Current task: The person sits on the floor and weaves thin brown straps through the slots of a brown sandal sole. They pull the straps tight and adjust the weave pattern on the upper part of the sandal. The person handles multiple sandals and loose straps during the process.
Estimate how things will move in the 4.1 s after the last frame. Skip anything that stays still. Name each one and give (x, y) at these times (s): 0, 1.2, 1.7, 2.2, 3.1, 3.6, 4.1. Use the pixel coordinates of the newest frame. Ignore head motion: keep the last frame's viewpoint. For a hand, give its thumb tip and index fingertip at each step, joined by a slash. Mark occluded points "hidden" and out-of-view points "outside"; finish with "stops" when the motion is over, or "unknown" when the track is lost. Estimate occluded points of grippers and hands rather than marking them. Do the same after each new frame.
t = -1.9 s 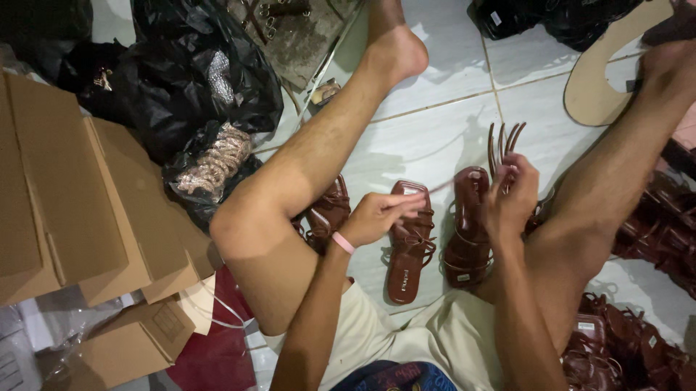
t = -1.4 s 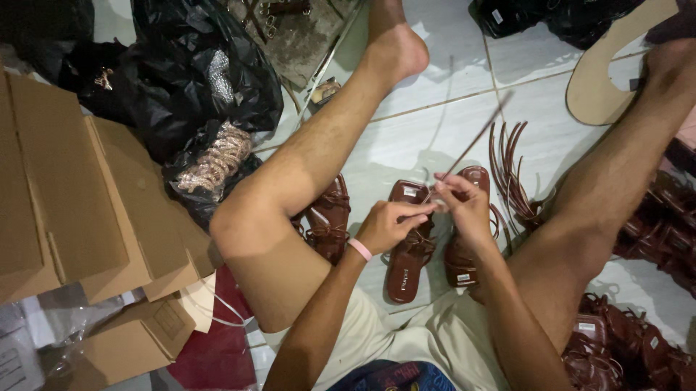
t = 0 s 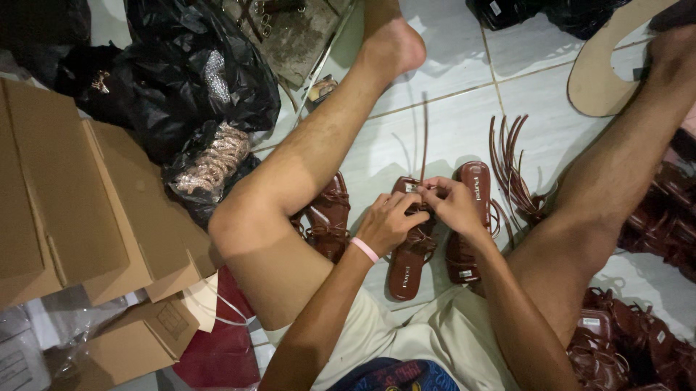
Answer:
brown strappy sandal: (411, 240) (408, 240) (412, 241) (421, 244) (422, 223) (420, 219) (425, 241)
single thin brown strap: (424, 152) (437, 233) (422, 233) (420, 225) (415, 219) (415, 213) (420, 210)
left hand: (414, 221)/(426, 216) (417, 211)/(418, 203) (417, 204)/(416, 200) (421, 205)/(417, 203) (418, 207)/(414, 204) (420, 208)/(416, 206) (414, 205)/(413, 203)
right hand: (421, 191)/(421, 188) (436, 211)/(427, 207) (442, 250)/(433, 245) (434, 228)/(442, 227) (404, 242)/(401, 236) (408, 231)/(407, 220) (430, 213)/(436, 199)

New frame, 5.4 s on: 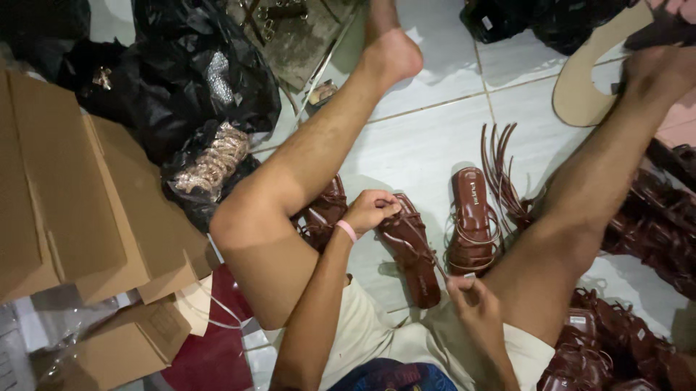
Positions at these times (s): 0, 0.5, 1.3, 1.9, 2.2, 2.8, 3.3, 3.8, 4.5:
brown strappy sandal: (411, 250) (413, 243) (409, 245) (410, 248) (407, 247) (402, 253) stops
single thin brown strap: (426, 248) (438, 232) (431, 235) (439, 223) (436, 227) (430, 228) (426, 228) (422, 227) (432, 226)
left hand: (399, 207)/(399, 206) (400, 207)/(402, 207) (402, 219)/(404, 204) (405, 219)/(409, 206) (401, 214)/(405, 199) (400, 206)/(392, 208) (398, 207)/(388, 211) (397, 223)/(392, 209) (402, 222)/(407, 209)
right hand: (452, 286)/(450, 282) (425, 229)/(421, 223) (420, 237)/(418, 228) (414, 222)/(416, 205) (415, 222)/(415, 206) (393, 223)/(401, 208) (391, 221)/(399, 213) (403, 225)/(405, 215) (415, 221)/(411, 215)

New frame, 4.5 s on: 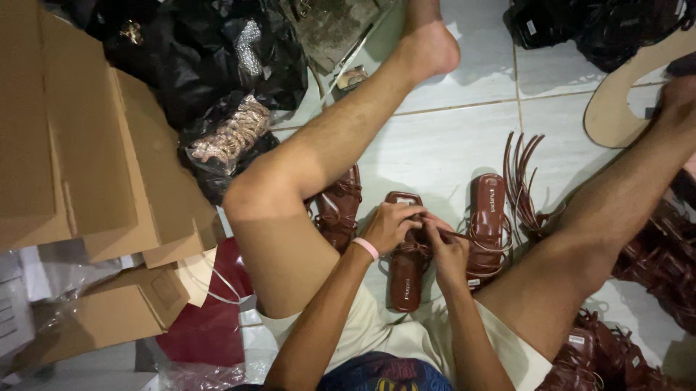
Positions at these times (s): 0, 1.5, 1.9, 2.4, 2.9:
single thin brown strap: (446, 231) (439, 224) (429, 221) (422, 223) (423, 225)
left hand: (417, 222)/(424, 210) (419, 225)/(416, 207) (413, 215)/(416, 202) (411, 227)/(412, 202) (411, 224)/(417, 213)
right hand: (430, 224)/(425, 216) (473, 213)/(478, 207) (445, 228)/(441, 216) (433, 230)/(432, 222) (438, 235)/(432, 224)

